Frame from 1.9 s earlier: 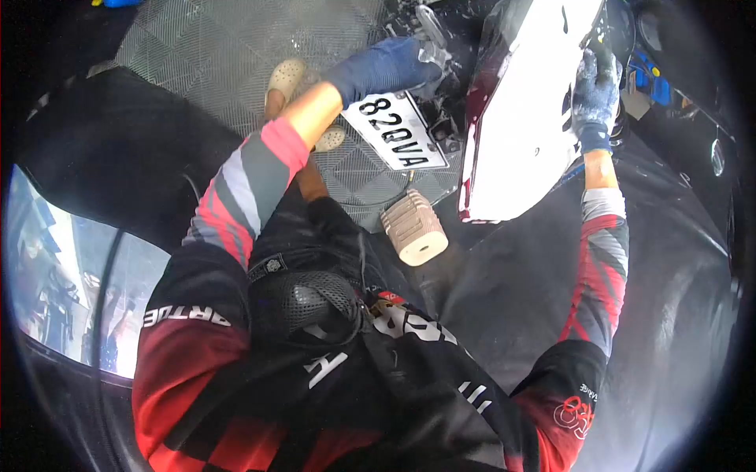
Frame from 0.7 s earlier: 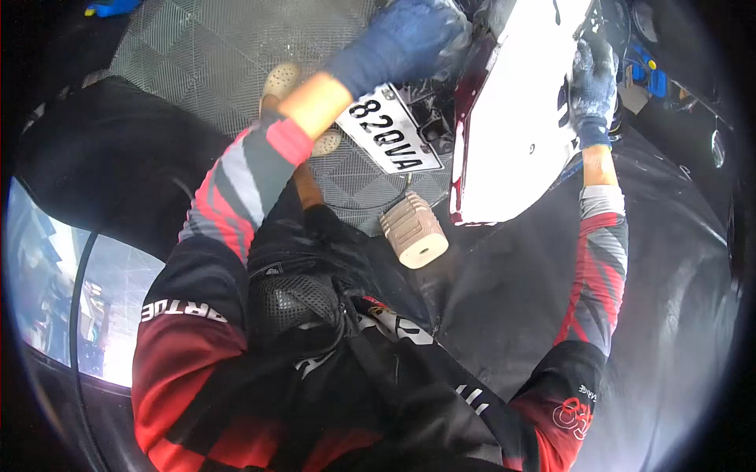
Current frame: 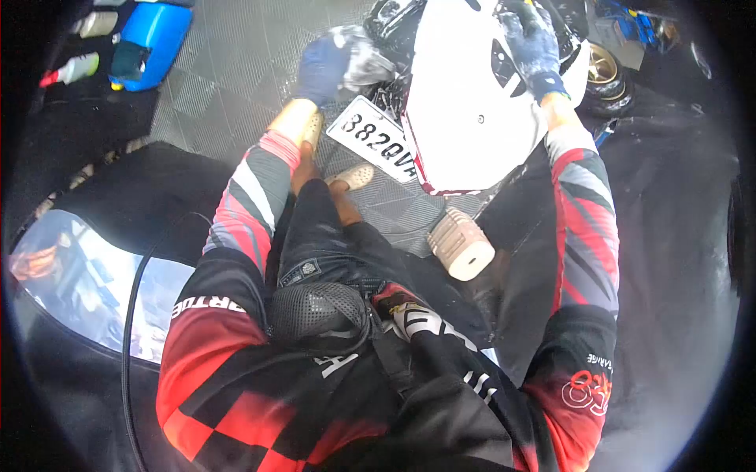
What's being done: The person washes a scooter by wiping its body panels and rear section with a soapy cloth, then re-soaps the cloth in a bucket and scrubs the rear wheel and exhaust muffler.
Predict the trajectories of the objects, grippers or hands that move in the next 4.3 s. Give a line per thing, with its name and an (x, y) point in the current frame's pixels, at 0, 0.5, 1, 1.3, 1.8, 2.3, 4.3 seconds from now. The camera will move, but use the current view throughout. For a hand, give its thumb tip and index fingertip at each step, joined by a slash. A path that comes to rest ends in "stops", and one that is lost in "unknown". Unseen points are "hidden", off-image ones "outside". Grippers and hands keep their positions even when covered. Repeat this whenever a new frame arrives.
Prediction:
gray wash cloth: (364, 63) outside (579, 233) (486, 197) (477, 176) (439, 138) (421, 143)
left hand: (348, 49)/(342, 39) outside (537, 242)/(572, 246) (453, 193)/(463, 183) (430, 178)/(426, 161) (370, 163)/(366, 126) (337, 167)/(326, 145)
right hand: (515, 25)/outside (506, 39)/(511, 25) (584, 251)/(594, 220) (512, 206)/(513, 197) (510, 168)/(529, 160) (487, 114)/(486, 109) (486, 137)/(482, 125)

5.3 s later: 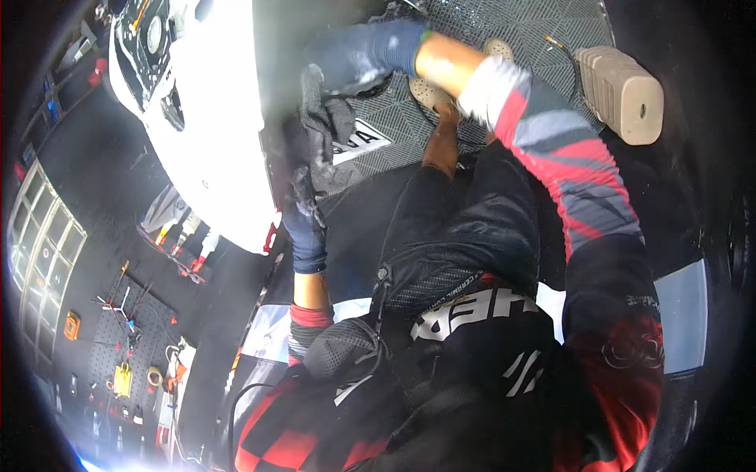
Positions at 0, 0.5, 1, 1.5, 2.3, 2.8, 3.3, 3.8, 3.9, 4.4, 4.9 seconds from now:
gray wash cloth: (324, 130) (329, 99) (332, 100) (314, 99) (306, 100) (290, 38) (297, 6) (307, 22) outside (304, 14) outside
left hand: (300, 185)/(296, 165) (260, 224)/(266, 206) (253, 213)/(251, 197) (307, 146)/(290, 128) (300, 175)/(273, 164) (277, 229)/(274, 177) (164, 7)/outside outside outside outside outside
right hand: (328, 78)/(320, 71) (333, 165)/(321, 132) (318, 158)/(312, 128) (334, 157)/(329, 124) (326, 160)/(316, 140) (285, 52)/(282, 20) (289, 28)/outside outside outside outside outside

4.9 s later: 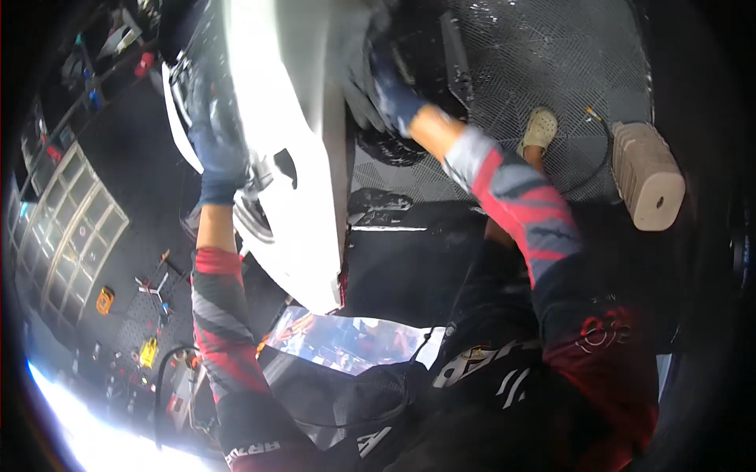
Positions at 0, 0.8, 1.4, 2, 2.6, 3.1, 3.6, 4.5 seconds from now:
gray wash cloth: (360, 68) (376, 92) (279, 125) (290, 182) (417, 154) (285, 170) (273, 170) (339, 55)
left hand: (218, 103)/(206, 75) (207, 108)/(188, 66) (191, 124)/(165, 96) (186, 132)/(164, 105) (189, 140)/(161, 109) (179, 139)/(149, 106) (191, 126)/(162, 96) (224, 97)/(211, 64)
right hand: (368, 46)/(349, 45) (348, 102)/(335, 100) (300, 195)/(292, 166) (293, 168)/(287, 153) (430, 174)/(413, 126) (307, 170)/(291, 143) (286, 169)/(284, 146) (340, 69)/(339, 44)

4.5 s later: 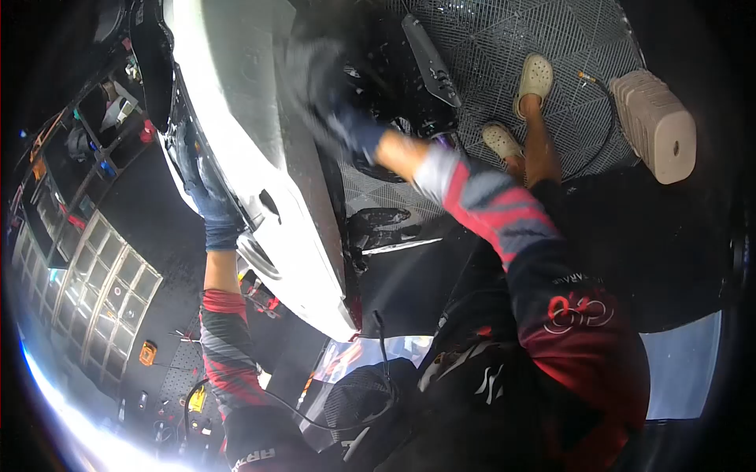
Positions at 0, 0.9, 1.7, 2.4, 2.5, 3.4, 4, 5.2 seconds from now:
gray wash cloth: (307, 88) (344, 130) (354, 103) (403, 54) (403, 44) (418, 58) (368, 32) (368, 28)
left hand: (204, 154)/(187, 128) (204, 156)/(188, 130) (203, 158)/(186, 135) (221, 188)/(197, 165) (221, 194)/(196, 171) (212, 196)/(187, 178) (219, 193)/(187, 177) (217, 198)/(194, 181)
right hand: (312, 101)/(304, 78) (321, 153)/(309, 133) (348, 110)/(332, 81) (401, 34)/(396, 16) (406, 42)/(400, 27) (428, 79)/(429, 50) (377, 28)/(366, 10) (369, 25)/(364, 12)

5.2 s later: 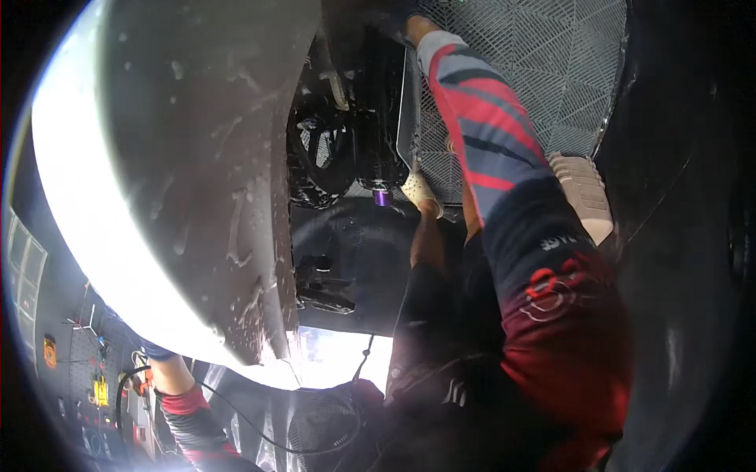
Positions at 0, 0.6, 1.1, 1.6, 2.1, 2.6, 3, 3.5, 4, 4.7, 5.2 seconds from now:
gray wash cloth: (360, 18) (381, 151) (369, 175) (381, 182) (395, 190) (387, 195) (383, 161) (385, 182) (379, 165) (370, 119) (383, 172)
left hand: (144, 294)/(102, 258) (129, 275)/(93, 238) (111, 325)/(66, 302) (104, 351)/(75, 330) (197, 409)/(185, 397) (390, 246)/(387, 238) (365, 173)/(340, 186) (374, 195)/(361, 198) (363, 198)/(361, 192) (369, 134)/(353, 135) (360, 193)/(353, 188)
right hand: (365, 16)/outside (387, 187)/(377, 163) (378, 184)/(381, 174) (363, 187)/(357, 172) (395, 201)/(365, 179) (389, 198)/(362, 189) (356, 190)/(346, 190) (400, 185)/(358, 192) (368, 174)/(348, 153) (364, 117)/(345, 116) (387, 183)/(355, 186)

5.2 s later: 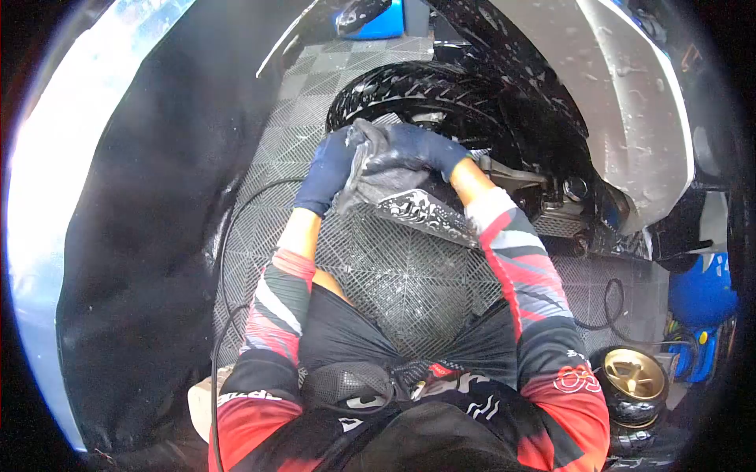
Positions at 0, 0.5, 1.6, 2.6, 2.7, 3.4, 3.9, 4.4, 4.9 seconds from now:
gray wash cloth: (372, 171) (352, 177) (359, 169) (362, 181) (356, 184) (364, 187) (388, 168) (470, 177) (453, 187)
left hand: (361, 137)/(356, 132) (348, 150)/(344, 146) (354, 144)/(354, 135) (340, 157)/(345, 136) (350, 157)/(351, 137) (349, 156)/(352, 141) (387, 155)/(369, 128) (457, 192)/(443, 164) (451, 161)/(426, 153)
right hand: (372, 169)/(366, 135) (352, 164)/(361, 145) (350, 164)/(362, 127) (356, 165)/(341, 160) (349, 165)/(345, 149) (347, 175)/(345, 155) (380, 174)/(397, 137) (459, 212)/(460, 195) (477, 203)/(481, 183)

